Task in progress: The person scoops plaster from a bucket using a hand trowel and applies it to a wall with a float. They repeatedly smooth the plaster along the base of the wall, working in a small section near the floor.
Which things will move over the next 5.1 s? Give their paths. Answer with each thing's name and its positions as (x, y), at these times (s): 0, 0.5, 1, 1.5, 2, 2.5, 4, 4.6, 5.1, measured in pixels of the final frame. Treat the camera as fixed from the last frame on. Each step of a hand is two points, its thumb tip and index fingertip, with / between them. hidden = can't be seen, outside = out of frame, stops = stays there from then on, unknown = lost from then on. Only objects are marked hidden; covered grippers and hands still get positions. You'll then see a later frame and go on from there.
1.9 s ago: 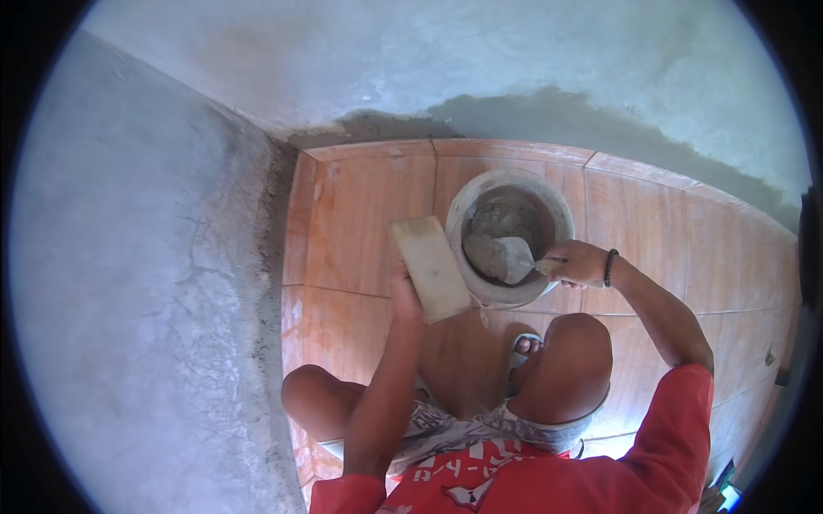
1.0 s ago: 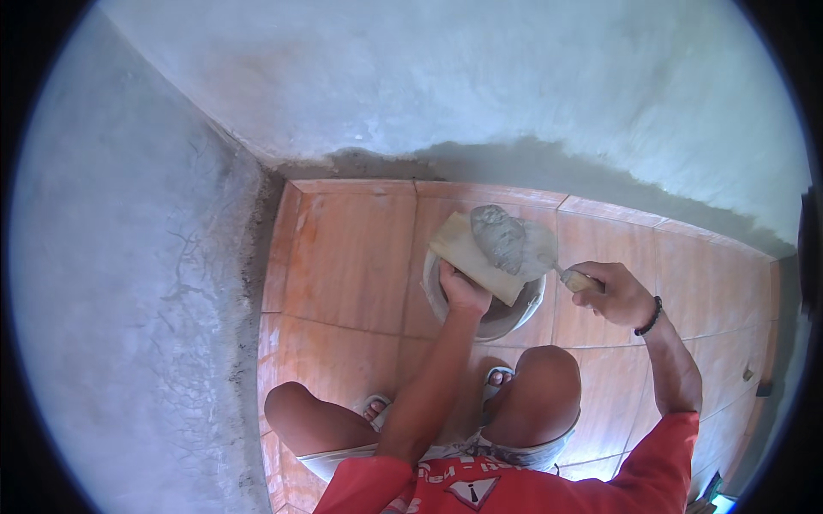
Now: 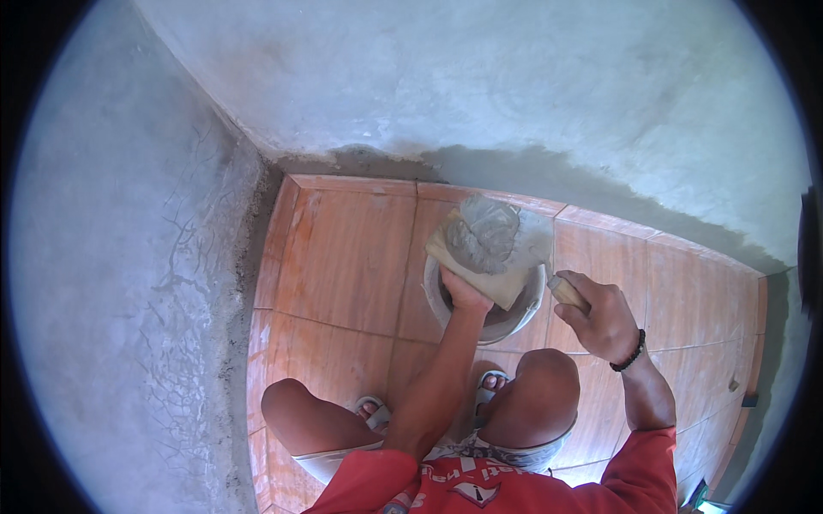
wooden plastering float: (478, 258) (433, 270) (371, 254) (324, 251) (317, 271) (312, 259) (289, 198) (270, 186) (293, 201)
metal hand trowel with wooden handle: (540, 261) (508, 292) (502, 307) stops
left hand: (439, 248)/(462, 221) (406, 264)/(429, 246) (339, 248)/(366, 228) (301, 241)/(328, 221) (300, 255)/(324, 242) (223, 276)/(238, 276) (81, 356)/(60, 339) stops
right hand: (565, 308)/(567, 277) (529, 313)/(527, 299) (411, 249)/(400, 255) (353, 252)/(336, 254) (337, 271)/(317, 268) (335, 262)/(317, 256) (290, 201)/(301, 187) (269, 194)/(286, 176) (292, 206)/(303, 192)

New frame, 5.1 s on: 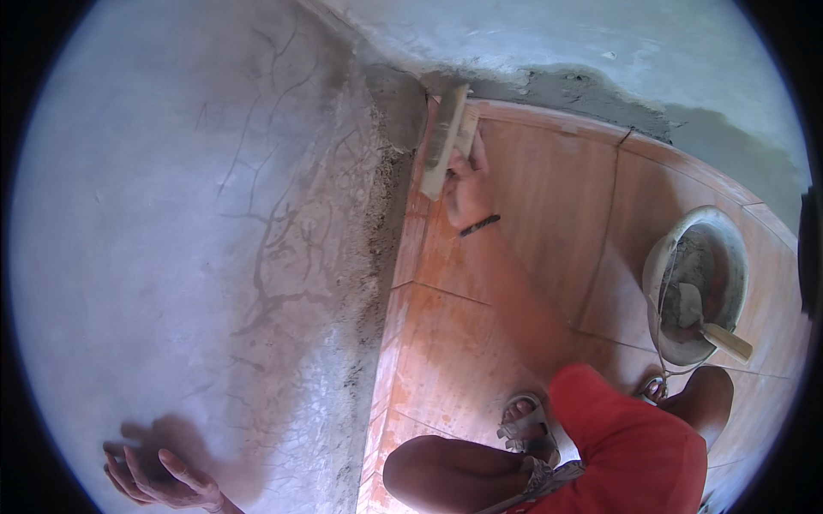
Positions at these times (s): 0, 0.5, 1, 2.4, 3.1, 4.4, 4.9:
wooden plastering float: (449, 139) (428, 129) (414, 121) (401, 166) (430, 149) (394, 163) (443, 146)
left hand: (156, 455)/(120, 446) (158, 457)/(121, 444) (159, 455)/(124, 441) (162, 459)/(135, 442) (158, 457)/(132, 440) (157, 450)/(146, 447) (157, 452)/(149, 445)
right hand: (452, 148)/(462, 125) (430, 137)/(441, 117) (412, 127)/(431, 102) (396, 174)/(420, 152) (425, 158)/(441, 138) (388, 177)/(413, 151) (442, 154)/(458, 138)

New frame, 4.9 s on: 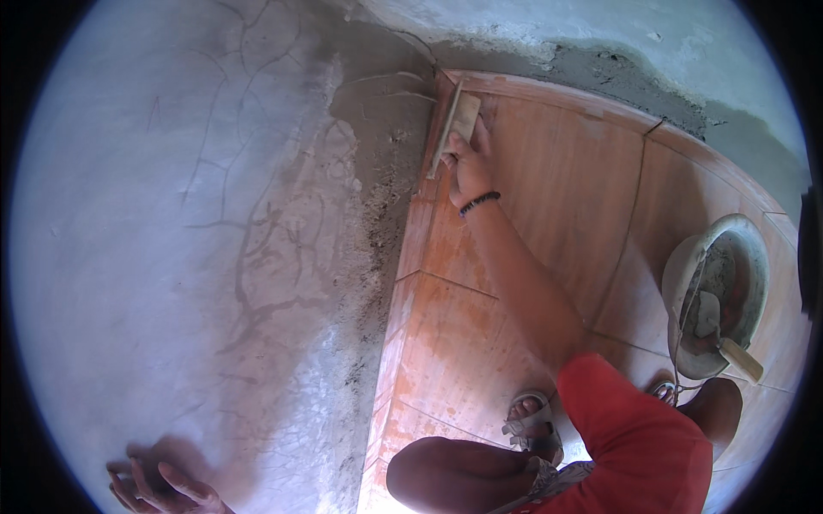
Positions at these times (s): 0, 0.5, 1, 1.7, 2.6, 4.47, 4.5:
wooden plastering float: (454, 125) (349, 150) (449, 111) (380, 104) (431, 97) (345, 134) (343, 140)
left hand: (158, 467)/(149, 465) (161, 467)/(136, 456) (154, 468)/(131, 461) (155, 456)/(150, 467) (158, 470)/(130, 460) stops
right hand: (453, 134)/(471, 115) (365, 174)/(393, 112) (457, 119)/(464, 96) (391, 117)/(421, 77) (430, 105)/(456, 83) (361, 158)/(389, 103) (358, 172)/(383, 112)

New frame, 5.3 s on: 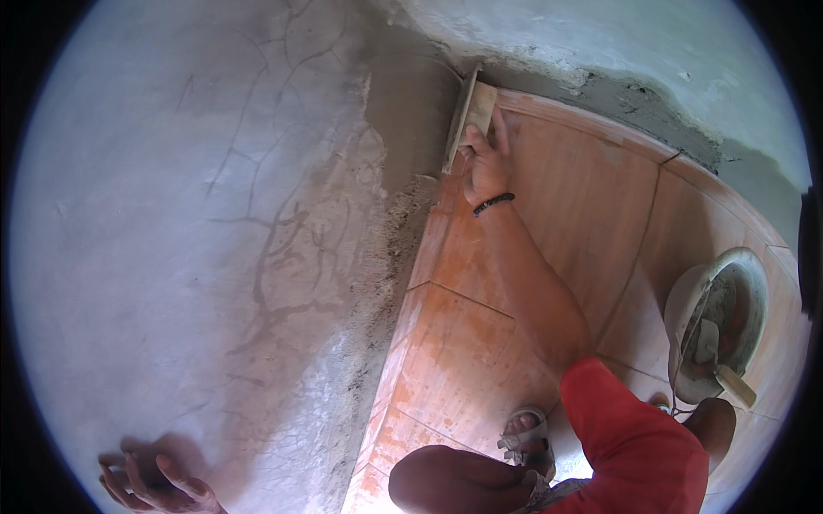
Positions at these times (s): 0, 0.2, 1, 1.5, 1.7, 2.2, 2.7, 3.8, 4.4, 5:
wooden plastering float: (469, 116) (461, 109) (462, 104) (463, 192) (459, 190) (389, 231) (431, 171) (442, 130) (477, 129) (335, 119)
right hand: (471, 124)/(491, 107) (459, 120)/(484, 100) (500, 124)/(489, 73) (474, 204)/(480, 173) (461, 203)/(476, 174) (388, 257)/(427, 196) (428, 185)/(456, 153) (436, 136)/(465, 111) (477, 135)/(492, 116) (354, 159)/(387, 78)

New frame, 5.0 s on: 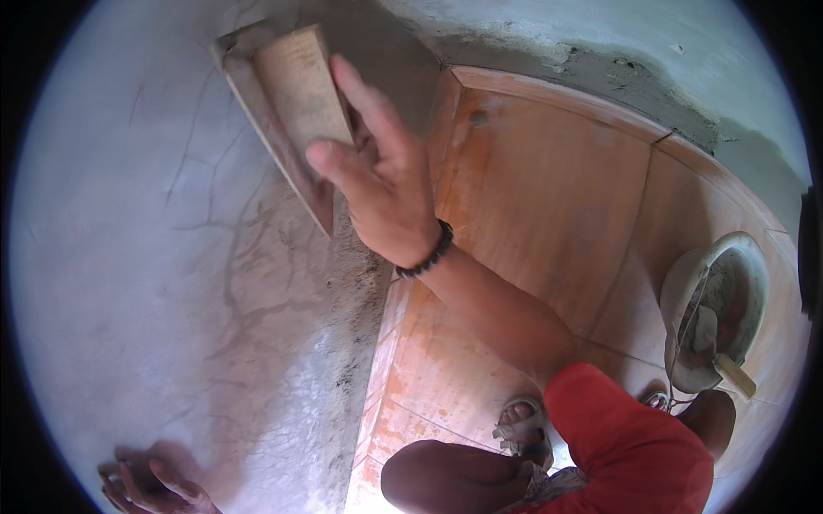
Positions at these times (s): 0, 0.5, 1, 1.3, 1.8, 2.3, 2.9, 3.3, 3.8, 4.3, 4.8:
wooden plastering float: (289, 113) (531, 160) (445, 226) (417, 218) (407, 244) (349, 203) (443, 129) (341, 213) (421, 246) (333, 312) (402, 199)
right hand: (311, 153)/(342, 65) (552, 173)/(536, 154) (458, 238)/(450, 209) (411, 236)/(425, 206) (398, 268)/(415, 220) (348, 231)/(381, 180) (450, 138)/(453, 120) (351, 246)/(369, 183) (439, 256)/(430, 223) (337, 338)/(358, 287) (406, 214)/(421, 188)

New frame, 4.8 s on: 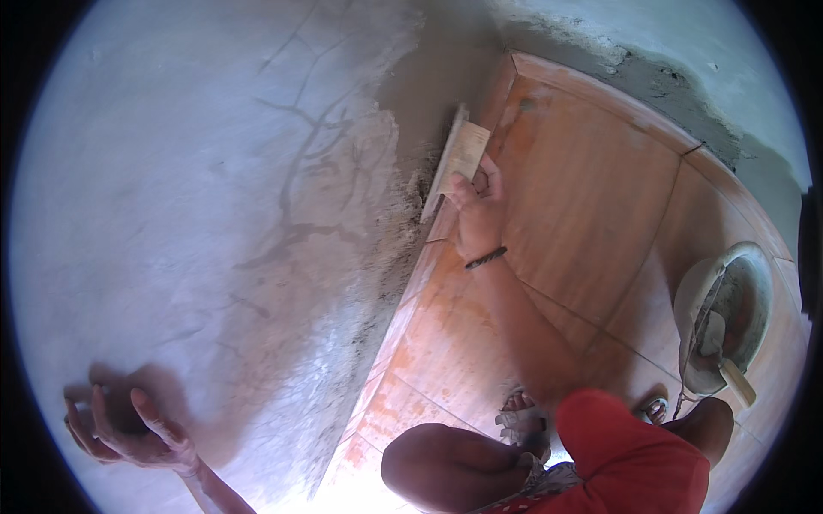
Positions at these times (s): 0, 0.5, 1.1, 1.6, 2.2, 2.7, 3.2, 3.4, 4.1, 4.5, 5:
wooden plastering float: (454, 161) (446, 218) (402, 198) (450, 240) (420, 234) (373, 363) (551, 295) (564, 329) (574, 297) (584, 315) (635, 337)
metal hand trowel with wooden handle: (720, 359) (720, 359) (720, 359) (720, 359) (720, 359) (720, 359) (720, 359) (720, 359) (717, 347) (745, 365) (753, 369)
left hand: (127, 394)/(89, 382) (127, 394)/(90, 385) (128, 395)/(93, 386) (128, 397)/(91, 385) (124, 390)/(90, 381) (129, 387)/(90, 379) (503, 336)/(503, 297) (537, 341)/(556, 304) (551, 308)/(566, 284) (565, 315)/(580, 297) (618, 331)/(651, 333)
right hand: (458, 174)/(471, 156) (444, 239)/(453, 191) (430, 213)/(424, 179) (444, 266)/(455, 234) (425, 255)/(434, 236) (391, 371)/(389, 345) (583, 297)/(552, 280) (592, 332)/(567, 314) (723, 375)/(731, 357) (750, 404)/(759, 383) (717, 425)/(738, 392)

